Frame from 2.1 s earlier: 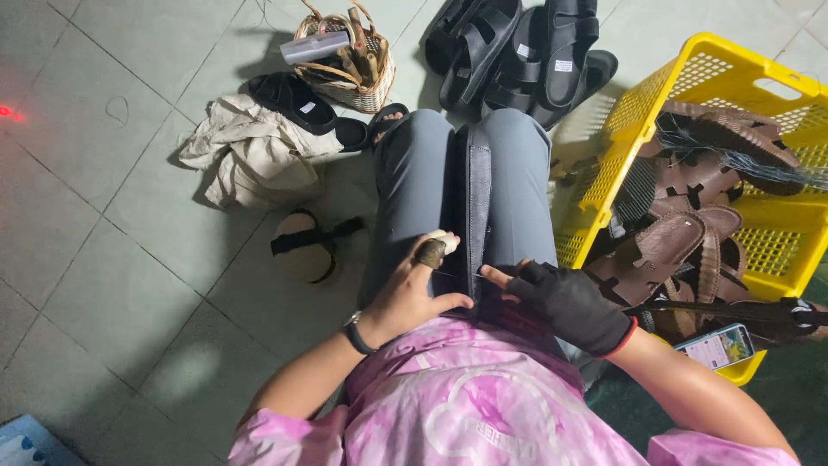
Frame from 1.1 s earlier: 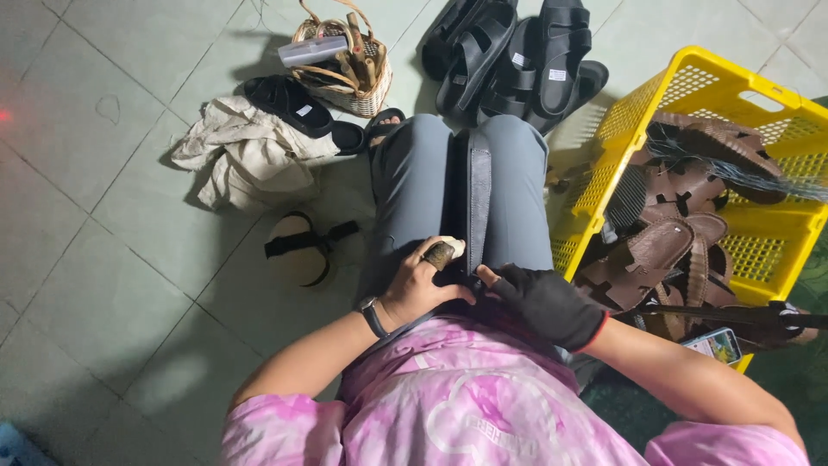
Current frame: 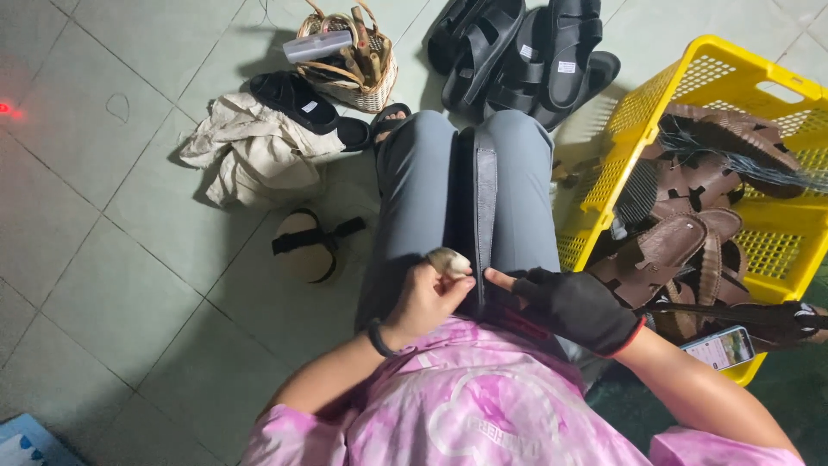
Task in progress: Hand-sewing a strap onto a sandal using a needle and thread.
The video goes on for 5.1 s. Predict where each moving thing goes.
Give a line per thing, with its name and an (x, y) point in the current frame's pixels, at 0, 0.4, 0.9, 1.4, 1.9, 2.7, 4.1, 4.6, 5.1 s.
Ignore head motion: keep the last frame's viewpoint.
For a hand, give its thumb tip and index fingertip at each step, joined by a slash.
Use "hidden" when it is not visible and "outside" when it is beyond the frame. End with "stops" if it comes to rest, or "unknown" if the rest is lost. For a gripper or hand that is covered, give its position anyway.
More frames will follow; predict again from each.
sewing awl needle: (518, 274) (539, 272) (766, 225) (517, 289) (514, 273) (490, 269) (483, 289) (465, 289) (499, 300)
thin sewing thread: (471, 276) (510, 293) (486, 279) (460, 263) (488, 247) (531, 223) (464, 286) (461, 289) (488, 296)
left hand: (473, 280)/(464, 264) (492, 290)/(477, 294) (484, 308)/(464, 293) (418, 229)/(433, 245) (469, 289)/(448, 262) (486, 306)/(465, 235) (441, 288)/(455, 289) (461, 294)/(452, 272) (480, 318)/(460, 273)
right hand: (518, 305)/(498, 278) (525, 329)/(515, 308) (783, 233)/(777, 214) (505, 298)/(504, 295) (497, 283)/(491, 277) (511, 289)/(487, 264) (484, 310)/(490, 291) (504, 315)/(485, 283) (523, 328)/(515, 266)

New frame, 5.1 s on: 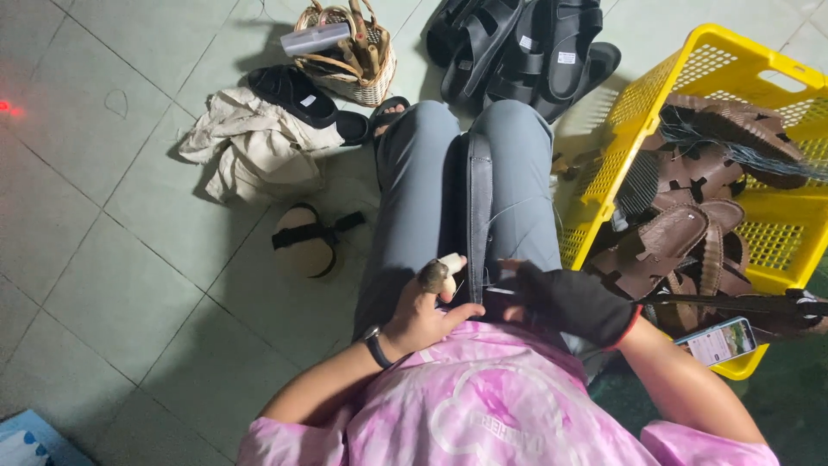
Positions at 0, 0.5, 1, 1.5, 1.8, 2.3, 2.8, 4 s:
sewing awl needle: (499, 291) (496, 291) (492, 290) (541, 220) (498, 294) (494, 273) (483, 271) hidden
thin sewing thread: (488, 287) hidden hidden hidden (463, 276) (457, 248) hidden hidden
left hand: (480, 309)/(460, 265) (496, 279)/(484, 282) (477, 298)/(464, 302) (474, 300)/(442, 290) (450, 253)/(471, 265) (442, 182)/(466, 202) (482, 307)/(461, 228) (479, 288)/(462, 244)
right hand: (523, 319)/(515, 257) (541, 277)/(543, 242) (515, 309)/(511, 297) (583, 277)/(560, 221) (498, 315)/(498, 298) (484, 286)/(478, 281) (507, 293)/(484, 265) (499, 300)/(482, 266)

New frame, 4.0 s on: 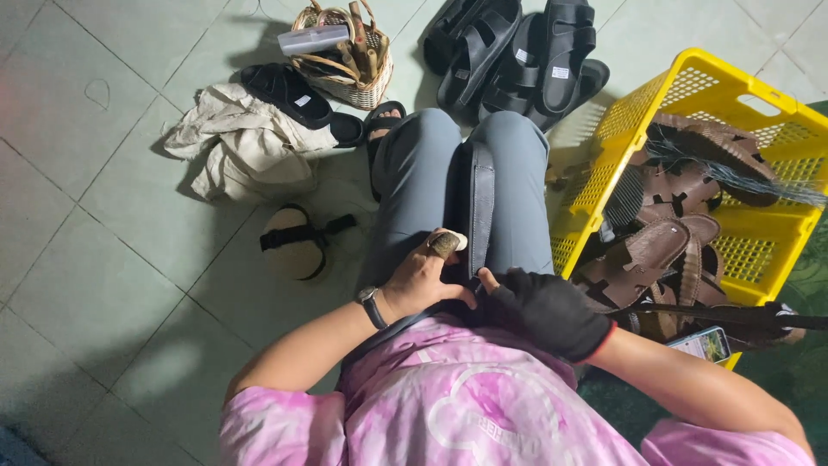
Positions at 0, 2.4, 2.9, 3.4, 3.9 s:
sewing awl needle: hidden (708, 159) (489, 286) (547, 226) (518, 278)
left hand: (477, 294)/(462, 250) (486, 310)/(460, 309) (482, 304)/(464, 308) (466, 299)/(437, 293) (466, 285)/(453, 279)
right hand: (497, 306)/(482, 272) (665, 206)/(672, 200) (520, 298)/(514, 283) (534, 271)/(530, 250) (495, 296)/(492, 290)

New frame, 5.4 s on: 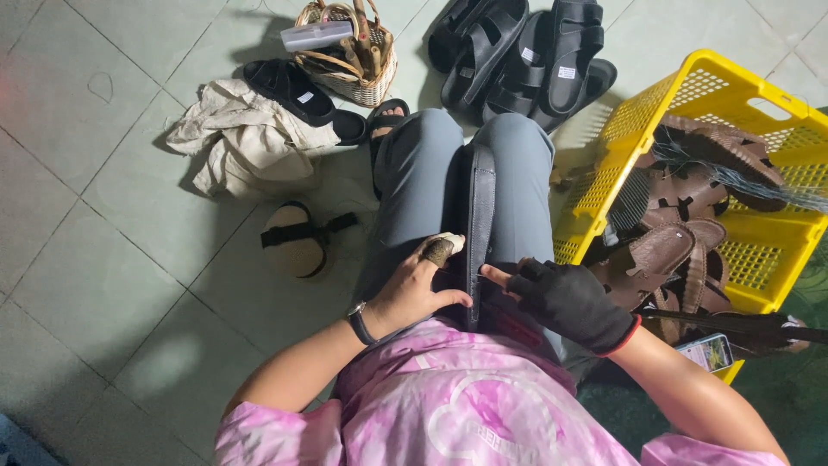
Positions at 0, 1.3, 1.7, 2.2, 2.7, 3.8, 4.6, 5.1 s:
sewing awl needle: (485, 274) (468, 276) (532, 274) (684, 179) (512, 290) (493, 259) (485, 270) (484, 269)
thin sewing thread: hidden (464, 276) (505, 289) (489, 287) hidden (446, 265) hidden hidden
left hand: (476, 301)/(463, 243) (467, 283)/(462, 257) (489, 289)/(479, 293) (485, 315)/(459, 297) (459, 271)/(445, 292) (432, 260)/(412, 256) (480, 301)/(464, 232) (481, 302)/(465, 230)
right hand: (508, 293)/(493, 275) (510, 305)/(489, 273) (530, 322)/(523, 303) (663, 218)/(676, 218) (502, 308)/(502, 299) (495, 295)/(494, 268) (509, 291)/(492, 270) (514, 290)/(486, 265)

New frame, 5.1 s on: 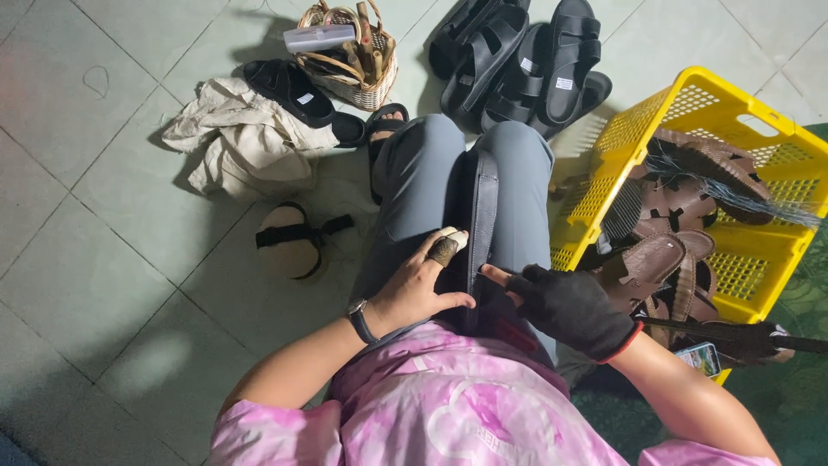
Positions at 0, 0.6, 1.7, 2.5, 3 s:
left hand: (480, 306)/(466, 235) (483, 305)/(469, 239) (471, 277)/(458, 264) (490, 306)/(469, 296) (475, 294)/(450, 286)
right hand: (513, 295)/(486, 269) (497, 298)/(482, 264) (512, 298)/(495, 276) (589, 270)/(608, 248) (574, 275)/(571, 260)

